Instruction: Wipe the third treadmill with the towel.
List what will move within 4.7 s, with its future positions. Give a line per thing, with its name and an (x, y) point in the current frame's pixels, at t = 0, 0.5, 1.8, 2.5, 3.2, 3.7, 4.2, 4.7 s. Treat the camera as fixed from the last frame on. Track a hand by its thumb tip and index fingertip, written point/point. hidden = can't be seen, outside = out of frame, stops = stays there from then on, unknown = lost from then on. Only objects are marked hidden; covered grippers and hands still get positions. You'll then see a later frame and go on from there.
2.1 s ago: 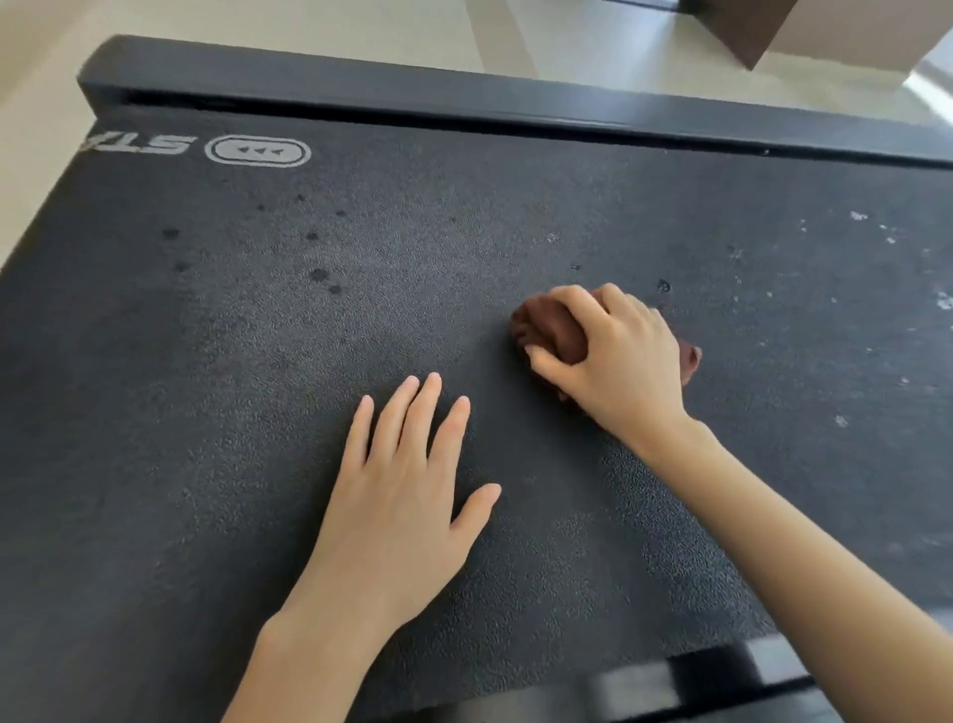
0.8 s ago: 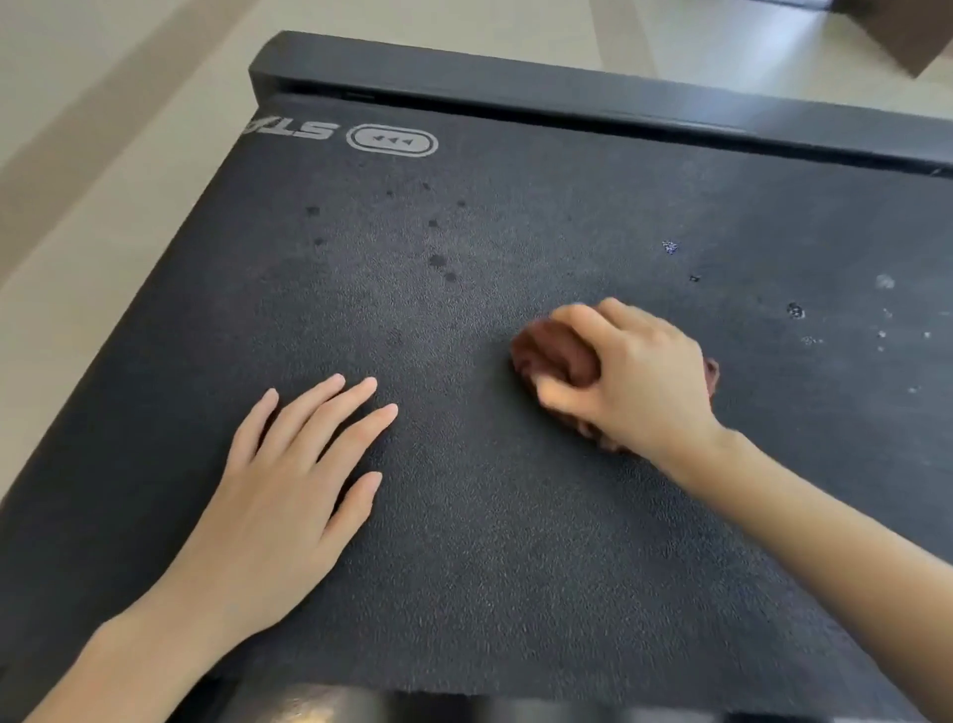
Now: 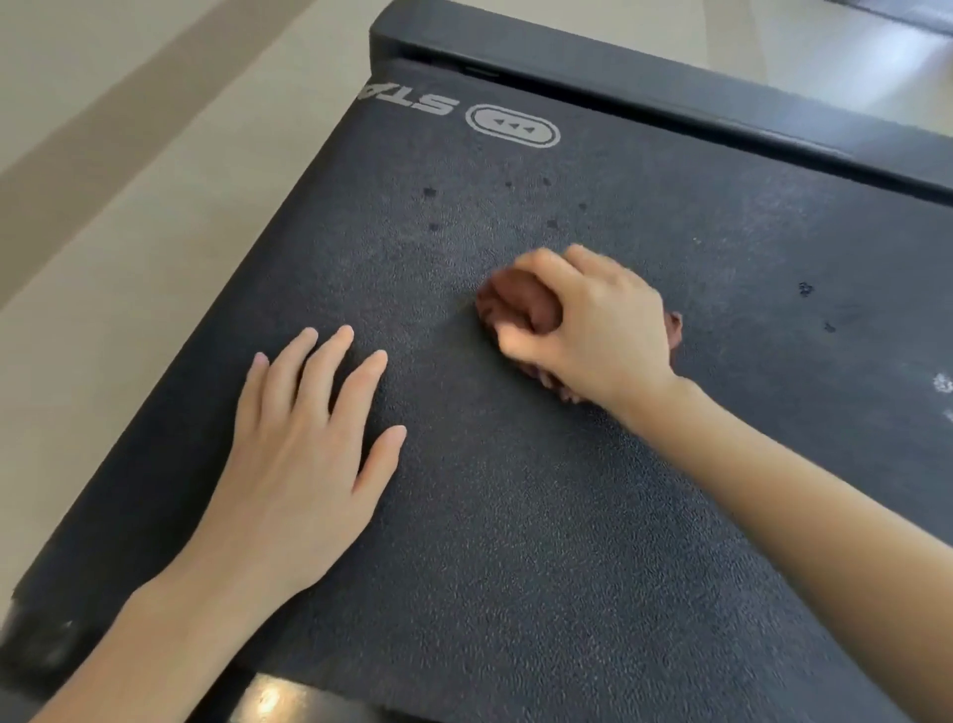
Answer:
brown towel: (554, 323) (538, 472) outside outside outside outside outside outside
left hand: (396, 424)/(366, 371) (393, 430)/(365, 371) outside/(950, 530) outside outside outside outside outside
right hand: (494, 316)/(514, 271) (480, 492)/(494, 427) outside outside outside outside outside outside

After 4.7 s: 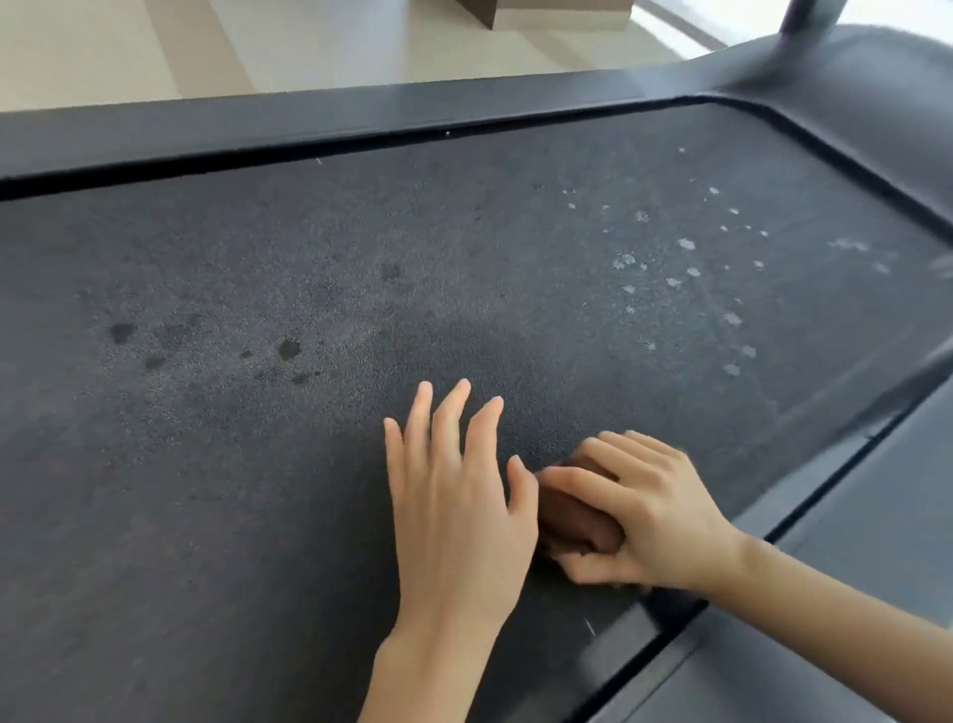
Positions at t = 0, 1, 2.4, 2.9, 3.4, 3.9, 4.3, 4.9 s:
brown towel: (591, 511) (661, 370) (779, 398) (725, 247) (795, 374) (779, 247) (866, 334) (895, 287)
left hand: (505, 455)/(491, 402) (528, 437)/(498, 384) (664, 370)/(638, 317) (693, 340)/(673, 297) (700, 345)/(673, 302) (720, 335)/(681, 304) (799, 295)/(778, 250) (841, 287)/(800, 261)
right hand: (549, 533)/(542, 474) (622, 375)/(628, 333) (758, 420)/(743, 377) (696, 240)/(716, 220) (775, 382)/(762, 347) (748, 242)/(763, 221) (844, 342)/(832, 312) (869, 286)/(873, 266)

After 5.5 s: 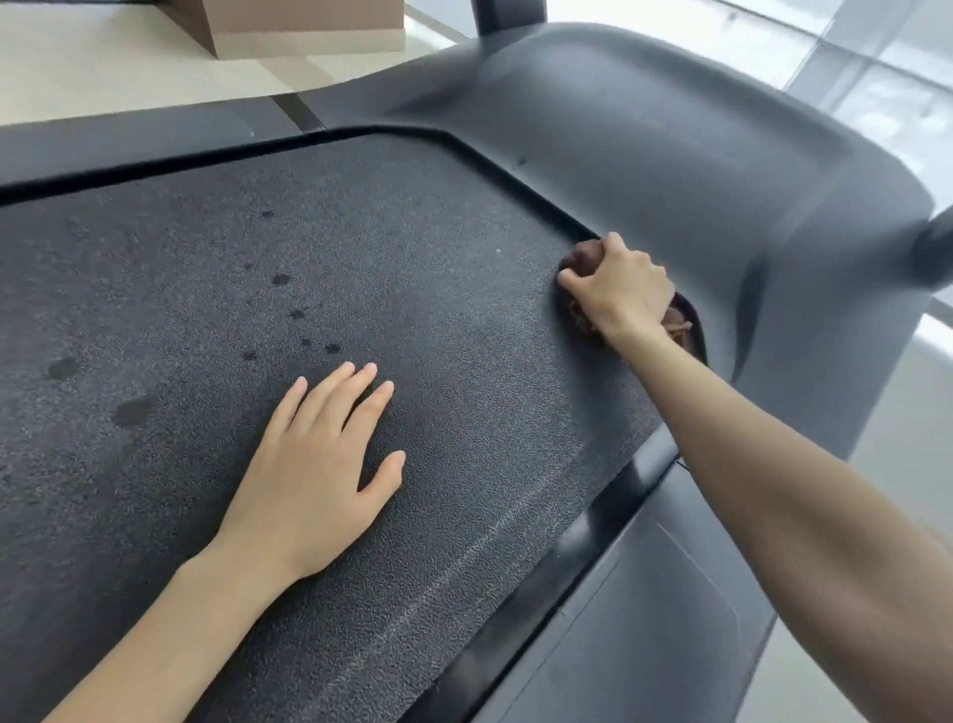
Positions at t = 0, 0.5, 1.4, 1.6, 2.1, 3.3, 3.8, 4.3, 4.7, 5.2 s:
brown towel: (612, 295) (579, 328) (337, 340) (350, 331) outside hidden hidden hidden hidden hidden
left hand: (400, 450)/(384, 392) (377, 467)/(362, 397) outside outside unknown
right hand: (564, 271)/(599, 261) (535, 324)/(562, 297) (270, 350)/(297, 304) (284, 334)/(322, 297) outside unknown

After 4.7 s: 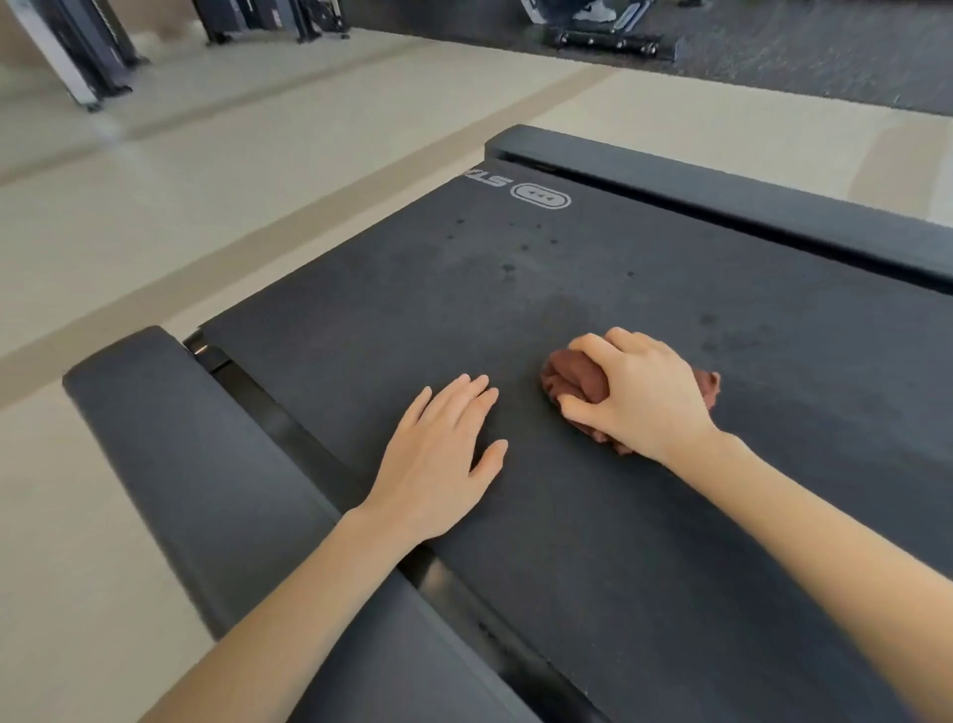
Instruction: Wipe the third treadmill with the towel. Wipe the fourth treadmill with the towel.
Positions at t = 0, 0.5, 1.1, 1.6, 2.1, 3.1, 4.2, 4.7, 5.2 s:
brown towel: (608, 392) (530, 378) (372, 290) (330, 346) (7, 36) hidden hidden hidden outside
left hand: (500, 435)/(495, 379) (424, 405)/(417, 361) (250, 340)/(274, 309) (223, 337)/(249, 317) outside unknown
right hand: (562, 397)/(572, 356) (478, 386)/(491, 348) (329, 286)/(351, 261) (290, 336)/(328, 321) outside/(52, 34) unknown

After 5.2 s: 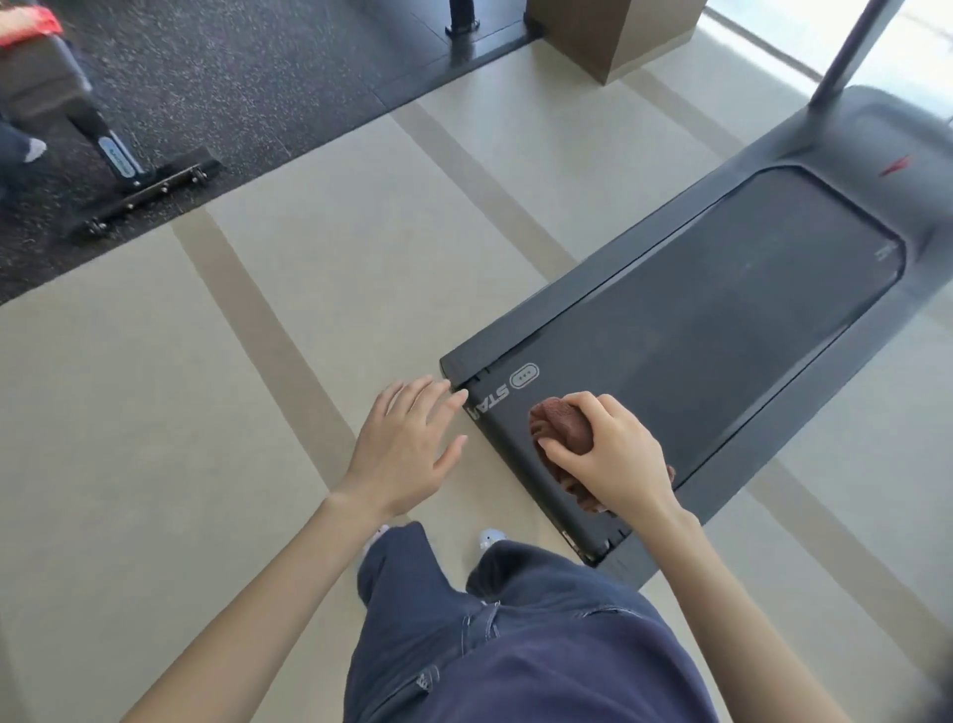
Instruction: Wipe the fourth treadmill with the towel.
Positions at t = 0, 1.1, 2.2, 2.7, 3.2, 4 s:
brown towel: (579, 446) (457, 292) (459, 131) (482, 193) (479, 260) (509, 388)
left hand: (458, 433)/(451, 401) (380, 220)/(403, 218) (478, 83)/(507, 98) (511, 144)/(534, 162) (545, 205)/(561, 228) (537, 355)/(548, 372)
right hand: (545, 436)/(558, 407) (444, 271)/(470, 270) (470, 114)/(488, 133) (499, 177)/(510, 202) (497, 252)/(501, 274) (517, 379)/(524, 394)

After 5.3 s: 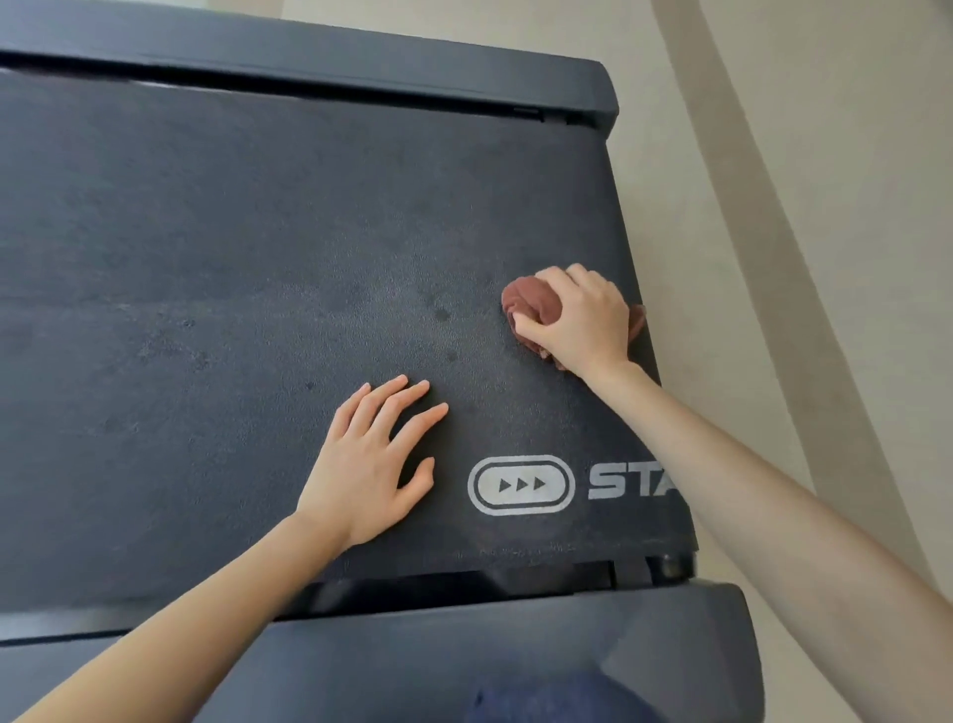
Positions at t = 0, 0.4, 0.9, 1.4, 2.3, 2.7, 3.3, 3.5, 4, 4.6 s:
brown towel: (554, 318) (553, 472) (516, 324) (508, 341) (452, 359) (415, 379) (489, 391) (394, 427) (391, 312) (256, 405)
left hand: (428, 454)/(436, 409) (431, 457)/(438, 412) (425, 456)/(440, 408) (426, 460)/(437, 412) (262, 506)/(290, 443) (267, 510)/(299, 440) (181, 535)/(236, 459) (161, 524)/(213, 448) (75, 507)/(122, 441) (83, 502)/(122, 439)
right hand: (515, 310)/(537, 283) (506, 461)/(529, 432) (474, 316)/(497, 288) (466, 335)/(488, 306) (405, 355)/(429, 320) (371, 374)/(401, 343) (456, 350)/(512, 345) (350, 395)/(399, 372) (343, 297)/(382, 267) (208, 407)/(237, 363)

